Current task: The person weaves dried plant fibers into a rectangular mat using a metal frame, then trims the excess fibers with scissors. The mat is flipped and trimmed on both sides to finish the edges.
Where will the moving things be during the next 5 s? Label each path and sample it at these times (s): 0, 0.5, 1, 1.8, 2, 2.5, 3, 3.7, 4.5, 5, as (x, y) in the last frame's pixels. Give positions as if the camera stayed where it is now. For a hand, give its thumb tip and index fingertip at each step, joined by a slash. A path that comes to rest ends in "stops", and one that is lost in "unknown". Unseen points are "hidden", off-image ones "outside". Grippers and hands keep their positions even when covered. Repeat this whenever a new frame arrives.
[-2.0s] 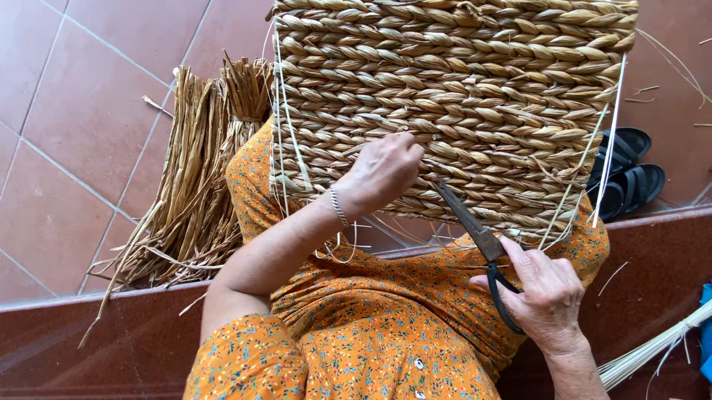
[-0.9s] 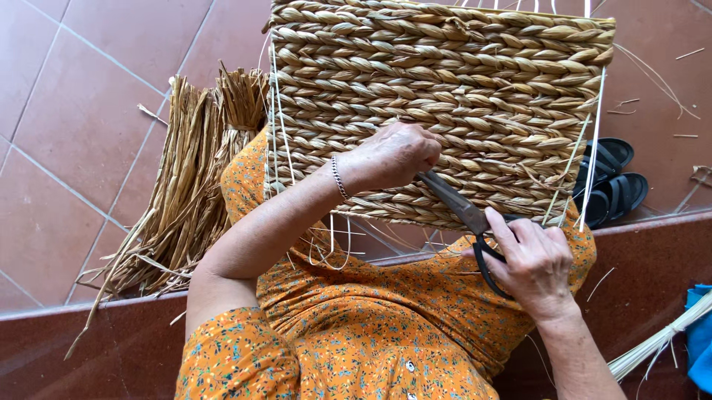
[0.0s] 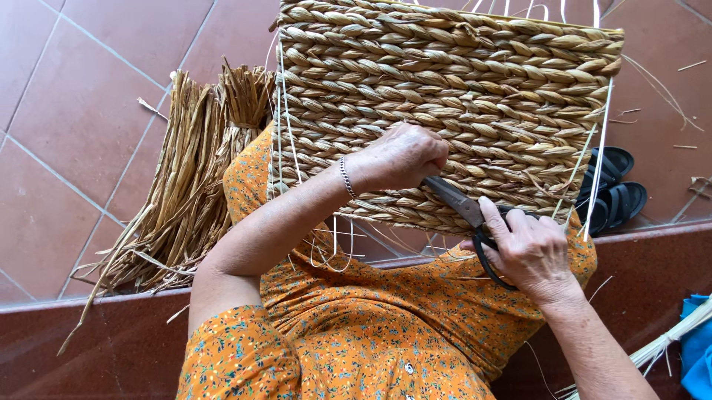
black-handled metal scissors: (474, 216) (505, 219) (480, 200) (495, 190) (485, 185) (476, 171) (488, 179) (452, 174) (424, 155) (449, 188)
left hand: (433, 169)/(431, 168) (387, 107)/(388, 95) (394, 145)/(387, 142) (374, 202)/(382, 203) (391, 155)/(391, 156) (405, 123)/(405, 118) (372, 120)/(371, 117) (369, 110)/(364, 114) (368, 96)/(365, 96) (362, 159)/(354, 147)
right hand: (466, 243)/(485, 197) (491, 252)/(521, 208) (470, 231)/(497, 189) (481, 227)/(510, 180) (476, 219)/(505, 173) (481, 202)/(493, 159) (476, 212)/(502, 165) (447, 208)/(466, 159) (425, 184)/(437, 137) (455, 220)/(462, 174)

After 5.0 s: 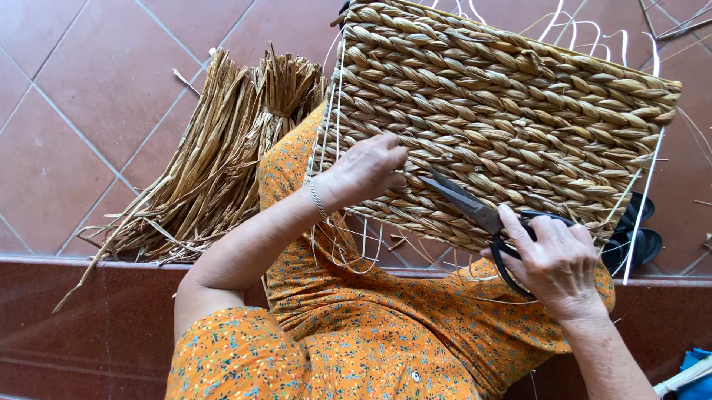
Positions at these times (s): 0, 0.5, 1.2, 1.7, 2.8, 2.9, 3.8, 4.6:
black-handled metal scissors: (486, 219) (477, 212) (480, 214) (472, 208) (461, 229) (457, 225) (491, 227) (473, 179)
rectangular woven fiber mat: (489, 138) (488, 136) (491, 137) (490, 135) (495, 141) (495, 140) (477, 128) (485, 119)
left hand: (403, 176)/(397, 163) (405, 175)/(404, 173) (390, 172)/(390, 161) (402, 168)/(394, 166) (401, 186)/(395, 181) (403, 187)/(398, 181) (343, 141)/(337, 134) (298, 110)/(298, 103)
right hand: (486, 251)/(503, 208) (488, 238)/(493, 202) (474, 245)/(498, 203) (484, 225)/(486, 192) (464, 261)/(475, 218) (460, 257)/(469, 213) (477, 262)/(501, 214) (462, 217)/(491, 170)

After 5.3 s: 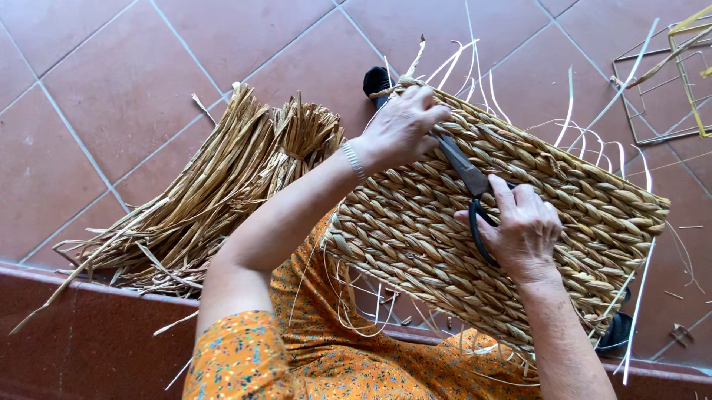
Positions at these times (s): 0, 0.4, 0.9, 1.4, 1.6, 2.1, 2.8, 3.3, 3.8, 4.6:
black-handled metal scissors: (475, 182) (471, 179) (469, 177) (466, 168) (467, 173) (544, 232) (535, 199) (520, 188) (575, 250) (548, 267)
rectangular woven fiber mat: (495, 213) (495, 212) (496, 212) (496, 212) (498, 211) (497, 225) (504, 225) (504, 223) (505, 231) (507, 238)
left hand: (434, 138)/(448, 119) (442, 113)/(447, 116) (450, 115)/(448, 112) (447, 119)/(445, 115) (450, 110)/(446, 109) (506, 147)/(518, 132) (514, 120)/(510, 118) (518, 110)/(512, 109) (509, 163)/(506, 163) (484, 188)/(487, 188)
right hand: (458, 212)/(495, 178) (457, 210)/(490, 171) (453, 206)/(487, 170) (447, 195)/(482, 160) (452, 198)/(483, 162) (519, 259)/(559, 229) (509, 223)/(553, 193) (499, 211)/(536, 178) (547, 278)/(589, 250) (532, 295)/(572, 265)

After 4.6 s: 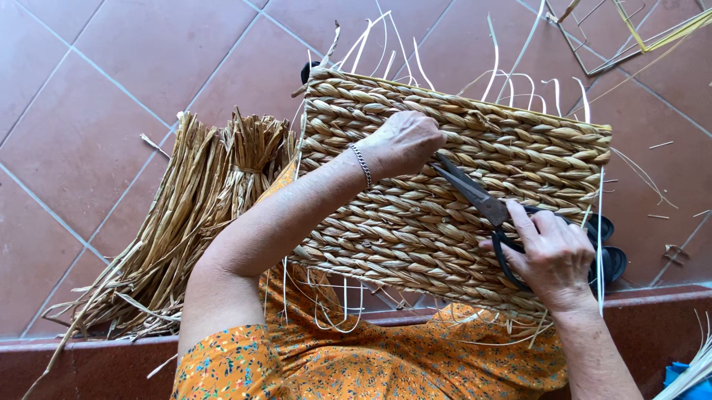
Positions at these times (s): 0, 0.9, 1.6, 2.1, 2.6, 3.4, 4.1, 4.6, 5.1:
black-handled metal scissors: (493, 211) (487, 208) (498, 195) (488, 191) (525, 198) (609, 183) (522, 165) (526, 174) (519, 164)
left hand: (419, 149)/(422, 148) (429, 130)/(429, 132) (427, 133)/(424, 133) (436, 131)/(432, 133) (416, 80)/(420, 84) (477, 99)/(469, 105) (480, 113)/(469, 113) (480, 104)/(470, 104) (490, 115)/(479, 114)
right hand: (485, 243)/(513, 202) (477, 233)/(505, 196) (483, 224)/(516, 185) (477, 218)/(508, 180) (500, 226)/(535, 188) (576, 224)/(616, 177) (508, 199)/(540, 156) (513, 197)/(545, 165) (502, 196)/(533, 156)

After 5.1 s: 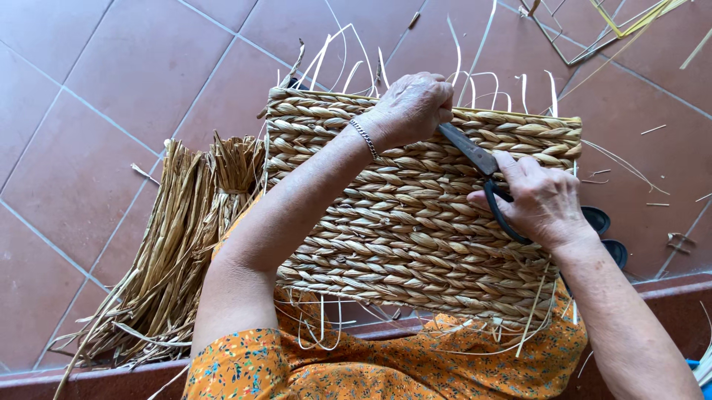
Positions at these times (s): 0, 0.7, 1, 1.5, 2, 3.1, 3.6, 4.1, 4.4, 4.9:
black-handled metal scissors: (484, 162) (524, 167) (497, 165) (489, 167) (502, 168) (581, 253) (547, 243) (648, 279) (624, 288) (543, 271)
rectangular woven fiber mat: (419, 203) (419, 203) (419, 203) (419, 203) (415, 204) (413, 213) (412, 214) (415, 215) (415, 216) (420, 220)
left hand: (449, 115)/(438, 115) (412, 99)/(414, 94) (412, 99)/(418, 94) (424, 98)/(423, 93) (410, 71)/(423, 64) (478, 176)/(480, 177) (482, 179)/(484, 178) (468, 154)/(475, 153) (489, 217)/(487, 217) (494, 210)/(489, 212)
right hand: (471, 198)/(499, 153) (503, 202)/(535, 156) (484, 202)/(511, 154) (474, 201)/(501, 154) (487, 187)/(513, 146) (568, 287)/(601, 246) (537, 274)/(566, 234) (608, 313)/(653, 268) (601, 328)/(640, 281) (535, 306)/(561, 262)

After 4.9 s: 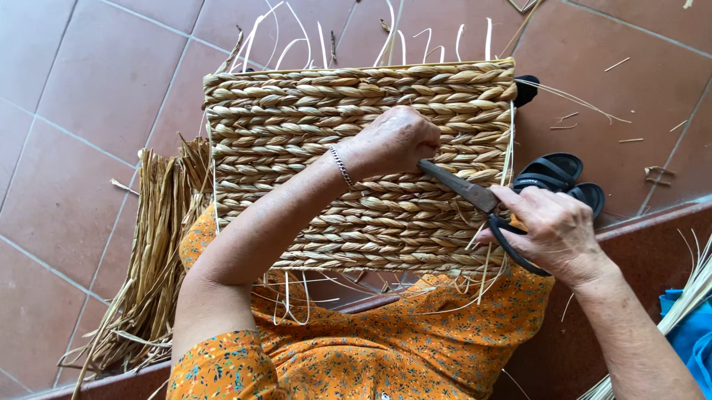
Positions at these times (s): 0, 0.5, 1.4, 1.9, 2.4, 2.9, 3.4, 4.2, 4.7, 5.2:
black-handled metal scissors: (483, 200) (497, 205) (472, 255) (470, 253) (466, 247) (552, 284) (514, 269) (566, 279) (561, 286) (543, 295)
left hand: (432, 150)/(428, 152) (430, 128)/(431, 128) (424, 203)/(421, 202) (424, 195)/(415, 194) (427, 199)/(422, 197) (464, 214)/(468, 209) (466, 201)/(458, 202) (482, 214)/(477, 206) (486, 214)/(476, 211) (476, 216)/(474, 215)
right hand: (480, 236)/(498, 188) (487, 241)/(504, 190) (463, 292)/(485, 241) (462, 282)/(479, 236) (460, 278)/(478, 229) (522, 317)/(556, 269) (501, 304)/(533, 257) (535, 301)/(575, 259) (540, 319)/(578, 280) (525, 331)/(560, 284)

